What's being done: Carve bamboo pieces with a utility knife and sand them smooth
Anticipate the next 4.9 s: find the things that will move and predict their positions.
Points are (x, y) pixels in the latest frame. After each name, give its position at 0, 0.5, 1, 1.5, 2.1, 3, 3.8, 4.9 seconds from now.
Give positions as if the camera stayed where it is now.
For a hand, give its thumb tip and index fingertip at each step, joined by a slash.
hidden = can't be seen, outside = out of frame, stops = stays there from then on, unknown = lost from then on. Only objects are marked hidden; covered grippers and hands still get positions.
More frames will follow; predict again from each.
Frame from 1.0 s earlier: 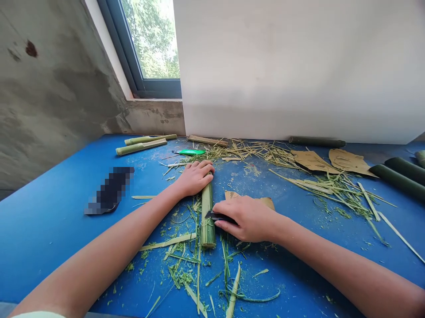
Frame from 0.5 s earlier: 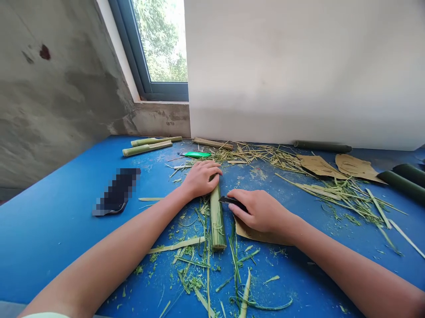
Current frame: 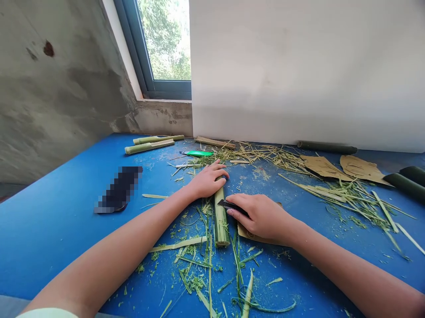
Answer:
black utility knife: (232, 207) (232, 214) (233, 231) (232, 209) (233, 212) (245, 228) (232, 202) (232, 209)
right hand: (229, 212)/(225, 206) (229, 220)/(227, 214) (230, 237)/(229, 231) (229, 213)/(226, 207) (229, 219)/(230, 214) (239, 236)/(234, 227) (226, 206)/(224, 202) (230, 213)/(228, 208)

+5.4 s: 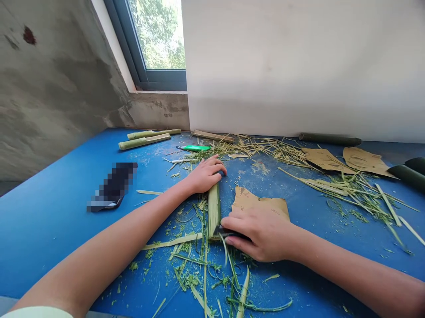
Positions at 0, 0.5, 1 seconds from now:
black utility knife: (231, 233) (231, 205) (229, 217)
right hand: (226, 241)/(230, 237) (228, 209)/(227, 207) (226, 225)/(229, 224)

